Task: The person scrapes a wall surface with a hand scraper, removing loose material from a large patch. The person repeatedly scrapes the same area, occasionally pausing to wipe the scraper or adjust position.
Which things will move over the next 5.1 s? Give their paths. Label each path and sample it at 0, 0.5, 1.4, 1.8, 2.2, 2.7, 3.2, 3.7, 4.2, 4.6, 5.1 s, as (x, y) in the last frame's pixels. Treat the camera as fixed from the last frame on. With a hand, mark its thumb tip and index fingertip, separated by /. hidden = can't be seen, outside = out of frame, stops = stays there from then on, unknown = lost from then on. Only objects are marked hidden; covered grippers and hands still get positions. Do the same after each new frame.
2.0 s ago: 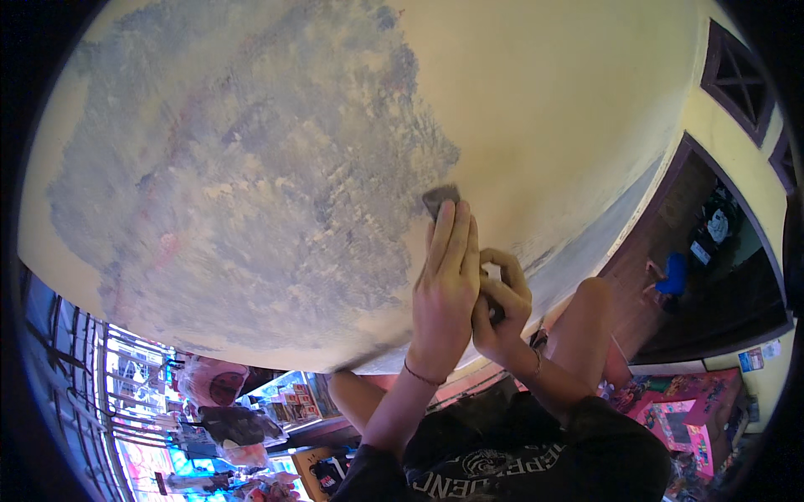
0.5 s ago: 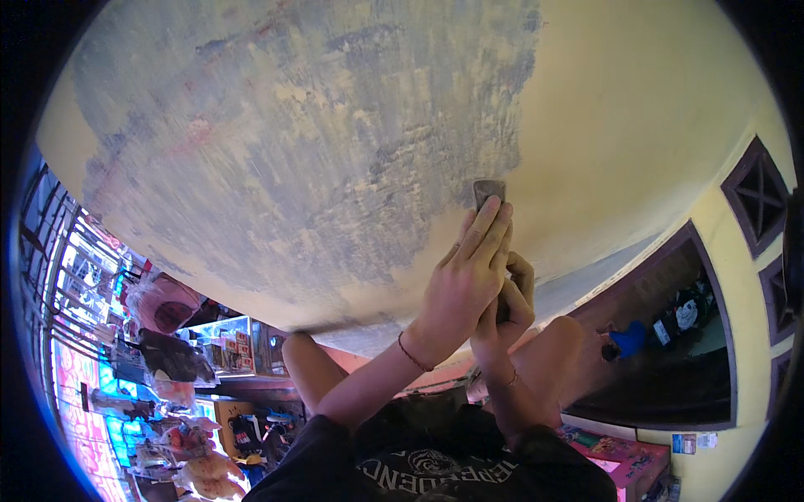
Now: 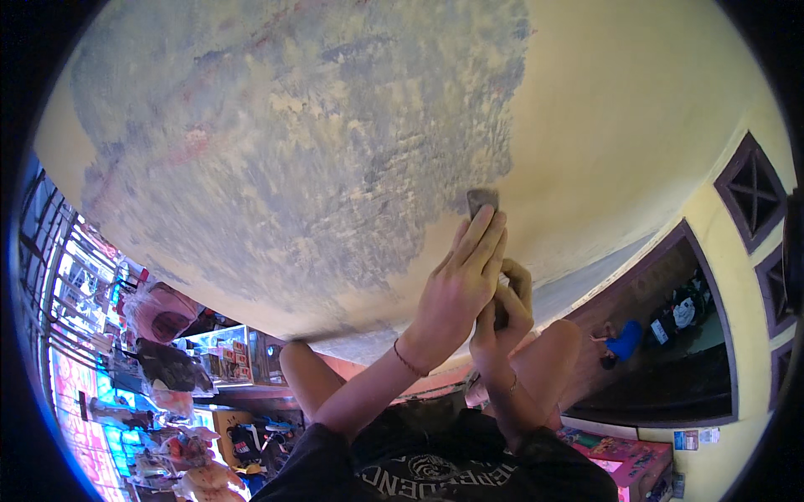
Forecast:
metal hand scraper with wooden handle: (490, 251) (489, 255) (497, 248) (477, 252) (474, 262) (478, 254) (468, 265) (472, 274) (465, 286) (463, 286) (456, 298)
left hand: (487, 276)/(504, 230) (492, 276)/(511, 229) (497, 275)/(520, 225) (466, 274)/(486, 231) (466, 274)/(488, 234) (476, 268)/(498, 225) (465, 288)/(484, 237) (471, 293)/(487, 243) (468, 300)/(477, 251) (464, 304)/(475, 263) (433, 267)/(466, 274)
right hand: (481, 295)/(477, 279) (481, 292)/(478, 278) (489, 287)/(486, 275) (464, 295)/(462, 290) (467, 296)/(465, 294) (476, 289)/(471, 286) (461, 305)/(457, 298) (471, 307)/(466, 301) (467, 314)/(462, 309) (463, 314)/(459, 307) (454, 328)/(458, 308)

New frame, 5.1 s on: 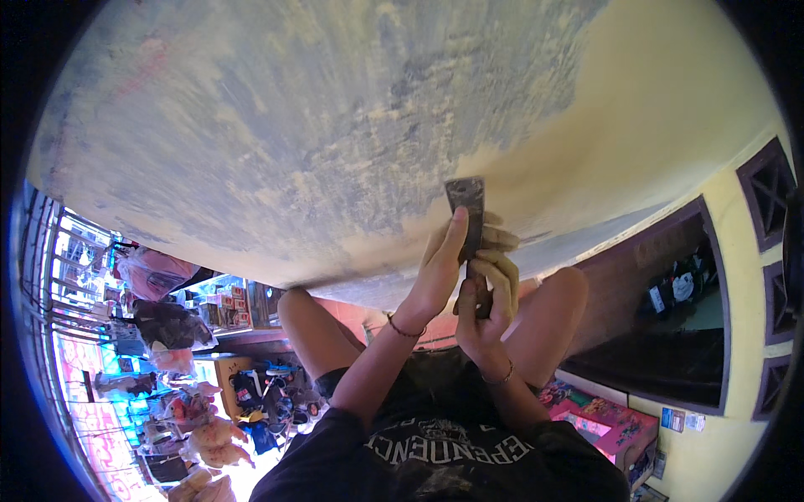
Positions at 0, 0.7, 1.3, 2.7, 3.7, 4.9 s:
left hand: (450, 210)/(484, 220) (448, 207)/(473, 233) (444, 190)/(468, 224) (463, 184)/(477, 222) (476, 175)/(485, 210) (480, 176)/(485, 216)
right hand: (469, 280)/(476, 258) (458, 281)/(461, 261) (457, 269)/(459, 249) (458, 267)/(460, 252) (464, 262)/(465, 252) (463, 263)/(465, 246)

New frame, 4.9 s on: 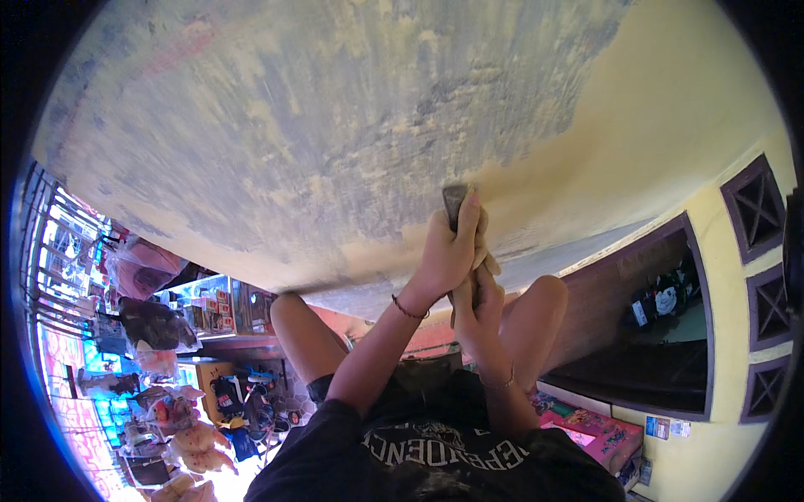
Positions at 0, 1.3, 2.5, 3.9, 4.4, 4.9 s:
left hand: (472, 192)/(475, 229) (484, 183)/(488, 220) (467, 192)/(473, 227) (480, 185)/(483, 217) (486, 190)/(483, 219) (490, 186)/(488, 216)

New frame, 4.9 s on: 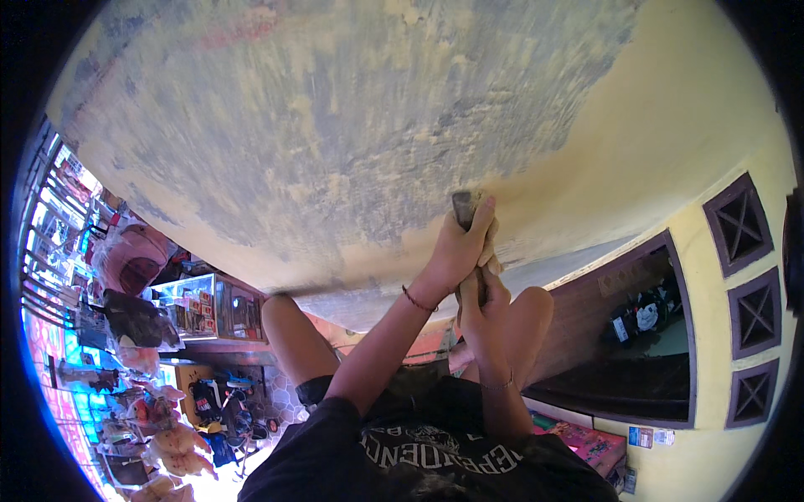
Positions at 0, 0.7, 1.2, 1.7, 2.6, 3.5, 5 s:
metal hand scraper with wooden handle: (474, 252) (473, 250) (473, 248) (469, 251) (470, 255) (473, 246) (433, 265)
left hand: (489, 198)/(486, 225) (492, 195)/(487, 225) (494, 195)/(487, 222) (494, 193)/(488, 219) (489, 200)/(485, 236) (478, 204)/(486, 223) (436, 224)/(448, 237)
right hand: (460, 272)/(457, 275) (462, 267)/(461, 271) (462, 265)/(459, 273) (461, 264)/(454, 271) (458, 273)/(456, 274) (464, 260)/(458, 251) (442, 243)/(424, 239)

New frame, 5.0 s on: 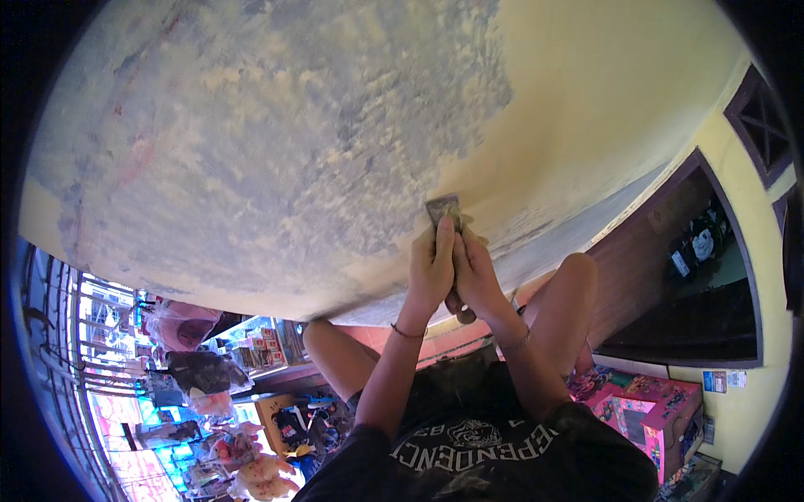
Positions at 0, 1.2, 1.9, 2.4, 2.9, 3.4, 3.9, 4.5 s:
metal hand scraper with wooden handle: (454, 259) (461, 245) (465, 244) (463, 245) (462, 247) (460, 248) (462, 244) (465, 242)
left hand: (443, 216)/(463, 224) (448, 206)/(466, 221) (451, 198)/(465, 203) (452, 193)/(475, 217) (446, 199)/(466, 211) (447, 201)/(468, 213) (449, 195)/(465, 209) (449, 189)/(469, 203)
right hand: (455, 233)/(438, 233) (458, 222)/(441, 227) (463, 215)/(446, 223) (462, 214)/(446, 228) (458, 220)/(443, 231) (458, 220)/(442, 231) (463, 212)/(444, 223) (463, 213)/(445, 220)

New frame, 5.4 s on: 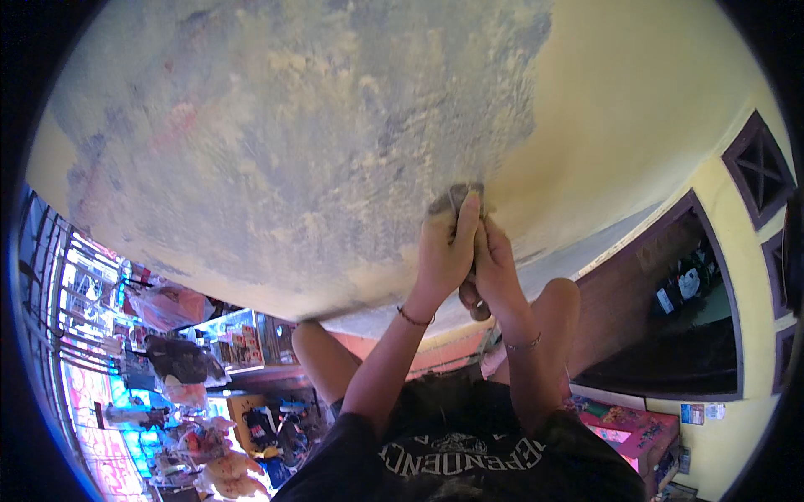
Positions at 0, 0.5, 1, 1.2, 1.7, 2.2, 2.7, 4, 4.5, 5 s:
metal hand scraper with wooden handle: (472, 251) (472, 255) (476, 257) (477, 254) (479, 250) (477, 252) (478, 253) (475, 239) (464, 266) (424, 339)
left hand: (466, 206)/(474, 229) (470, 203)/(478, 226) (470, 202)/(479, 224) (472, 206)/(485, 227) (476, 201)/(485, 227) (468, 200)/(475, 226) (474, 200)/(482, 220) (464, 195)/(471, 224) (448, 224)/(464, 241) (399, 319)/(409, 321)
right hand: (473, 224)/(453, 236) (475, 225)/(457, 233) (477, 224)/(459, 232) (478, 223)/(458, 233) (477, 221)/(458, 231) (476, 221)/(457, 228) (481, 219)/(464, 231) (474, 215)/(460, 231) (458, 248)/(450, 257) (436, 345)/(433, 335)

